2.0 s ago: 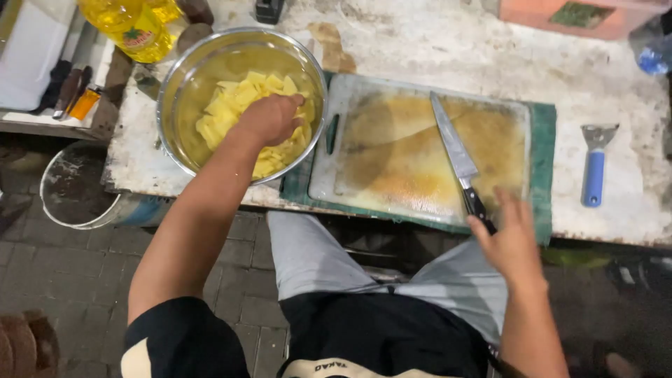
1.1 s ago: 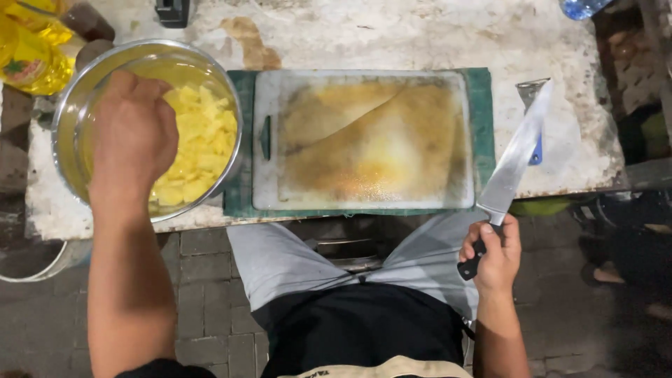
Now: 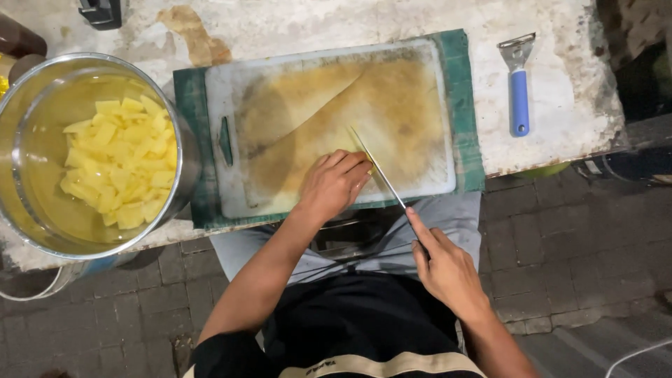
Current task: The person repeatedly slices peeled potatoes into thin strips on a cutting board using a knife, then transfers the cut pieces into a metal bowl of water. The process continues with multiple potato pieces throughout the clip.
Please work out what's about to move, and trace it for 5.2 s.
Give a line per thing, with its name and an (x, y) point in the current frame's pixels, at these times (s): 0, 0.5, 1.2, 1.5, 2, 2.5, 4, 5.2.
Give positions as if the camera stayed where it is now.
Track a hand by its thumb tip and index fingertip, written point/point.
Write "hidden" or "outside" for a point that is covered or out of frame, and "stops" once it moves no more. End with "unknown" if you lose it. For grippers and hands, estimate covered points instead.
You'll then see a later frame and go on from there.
black-handled chef's knife: (393, 191) (392, 189) (394, 194) (392, 193) (418, 190) (394, 199) (381, 194) (376, 191)
left hand: (369, 174)/(371, 169) (368, 172)/(372, 164) (369, 173)/(368, 168) (369, 171)/(369, 169) (367, 178)/(370, 162) (377, 175)/(367, 162) (362, 175)/(358, 167) (359, 175)/(355, 169)
right hand: (419, 245)/(409, 212) (420, 249)/(411, 209) (421, 252)/(413, 212) (422, 247)/(412, 209) (434, 244)/(433, 203) (418, 252)/(410, 211) (409, 246)/(399, 207) (405, 243)/(393, 203)

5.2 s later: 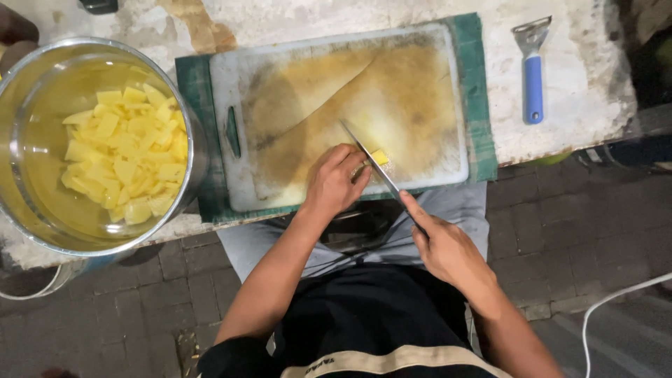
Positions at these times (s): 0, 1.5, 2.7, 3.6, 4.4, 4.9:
black-handled chef's knife: (388, 182) (341, 189) (374, 180) (441, 162) (413, 183) (398, 183)
peeled potato piece: (378, 158) (323, 139) hidden hidden hidden hidden
left hand: (369, 166)/(365, 160) (332, 147)/(325, 128) (99, 161)/(118, 154) (87, 98)/(77, 89) (368, 158)/(368, 147) (375, 159)/(378, 159)
right hand: (417, 234)/(405, 194) (360, 238)/(362, 182) (406, 236)/(399, 178) (443, 214)/(458, 165) (432, 239)/(429, 193) (424, 242)/(412, 202)

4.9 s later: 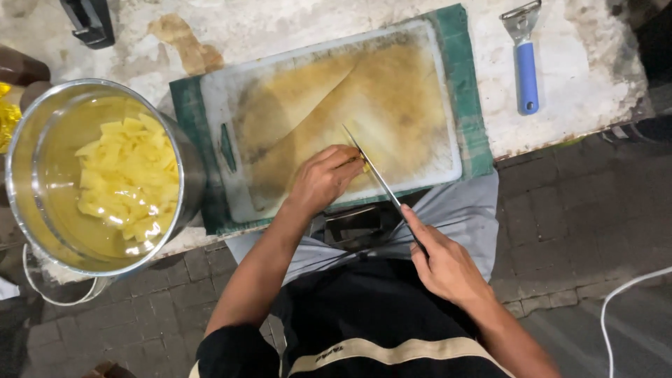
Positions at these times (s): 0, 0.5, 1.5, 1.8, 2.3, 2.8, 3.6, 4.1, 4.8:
black-handled chef's knife: (387, 189) (386, 185) (405, 192) (411, 189) (395, 196) (388, 197) (384, 198) (377, 200) (389, 197)
left hand: (363, 167)/(367, 166) (362, 160)/(365, 161) (360, 166)/(362, 147) (364, 166)/(361, 153) (366, 168)/(360, 151) (363, 169)/(358, 158) (356, 171)/(352, 164) (351, 173)/(348, 166) (349, 174)/(345, 168)
right hand: (416, 246)/(403, 207) (416, 239)/(401, 200) (435, 245)/(423, 203) (434, 243)/(426, 201) (421, 249)/(410, 207) (416, 247)/(404, 206) (414, 247)/(401, 206) (408, 249)/(392, 208) (418, 248)/(404, 205)

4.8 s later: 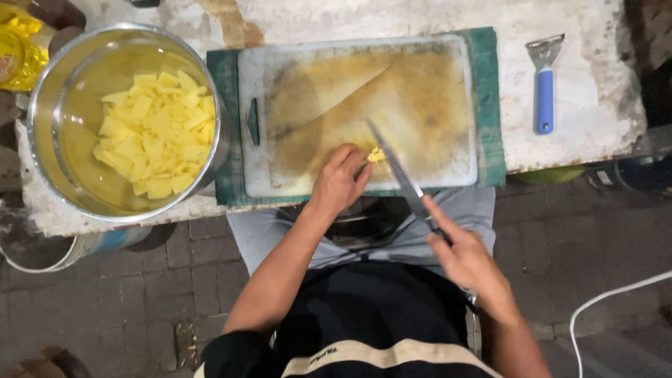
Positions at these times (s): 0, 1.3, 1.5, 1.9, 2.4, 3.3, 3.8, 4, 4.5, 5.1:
black-handled chef's knife: (408, 189) (260, 162) (207, 157) (237, 189) (436, 147) (478, 157) (467, 166) (447, 172) (409, 182) (408, 177)
peeled potato piece: (376, 155) (194, 99) (133, 116) hidden hidden hidden hidden hidden hidden hidden
peeled potato piece: hidden hidden hidden hidden hidden hidden (353, 122) (387, 152) stops
left hand: (370, 165)/(367, 158) (226, 109)/(186, 85) (162, 134)/(123, 104) (129, 130)/(125, 94) (195, 117)/(190, 120) (135, 73)/(122, 91) (345, 121)/(366, 102) (386, 151)/(386, 139) (388, 158)/(387, 153) (388, 158)/(387, 152)
right hand: (431, 241)/(421, 198) (303, 199)/(271, 138) (258, 189)/(219, 138) (286, 226)/(250, 171) (441, 196)/(457, 147) (475, 207)/(497, 164) (457, 213)/(482, 174) (451, 228)/(462, 188) (431, 242)/(421, 205) (431, 238)/(420, 196)

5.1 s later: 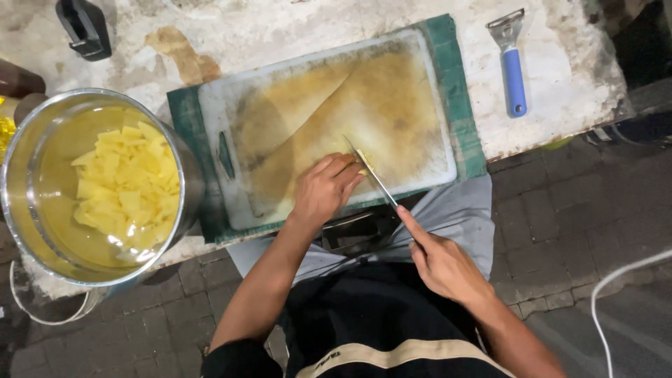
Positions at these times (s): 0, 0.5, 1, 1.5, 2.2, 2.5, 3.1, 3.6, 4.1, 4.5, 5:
black-handled chef's knife: (385, 192) (383, 196) (382, 199) (392, 202) (390, 196) (388, 194) (380, 194) (378, 196) (380, 197) (375, 198) (370, 200)
left hand: (363, 175)/(361, 169) (361, 174)/(358, 171) (348, 171)/(353, 170) (348, 171)/(353, 170) (358, 174)/(346, 155) (359, 176)/(347, 156) (358, 175)/(351, 159) (354, 177)/(348, 161) (354, 182)/(342, 165) stops
right hand: (416, 250)/(399, 209) (416, 254)/(398, 212) (416, 258)/(398, 216) (421, 258)/(403, 217) (419, 254)/(402, 213) (419, 250)/(402, 210) (415, 249)/(395, 207) (414, 252)/(394, 211) (415, 252)/(395, 211) (414, 250)/(391, 209) (409, 254)/(386, 215)

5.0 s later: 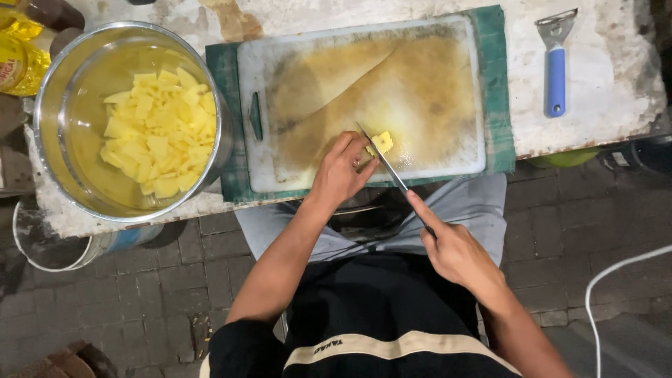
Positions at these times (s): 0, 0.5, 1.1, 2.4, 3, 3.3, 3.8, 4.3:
black-handled chef's knife: (396, 178) (430, 193) (391, 188) (389, 159) (483, 162) (469, 128) (468, 145) (474, 151)
peeled potato piece: (380, 144) (378, 144) (379, 138) (165, 119) hidden hidden hidden hidden
left hand: (375, 160)/(369, 144) (371, 161)/(367, 133) (381, 155)/(373, 128) (197, 126)/(181, 104) (326, 149)/(339, 132) (156, 105)/(161, 91) (196, 93)/(195, 86) (145, 74)/(139, 105)
right hand: (428, 236)/(410, 195) (444, 228)/(441, 186) (398, 219)/(404, 178) (414, 216)/(414, 152) (484, 217)/(507, 162) (467, 181)/(492, 128) (463, 195)/(492, 142) (467, 204)/(495, 152)

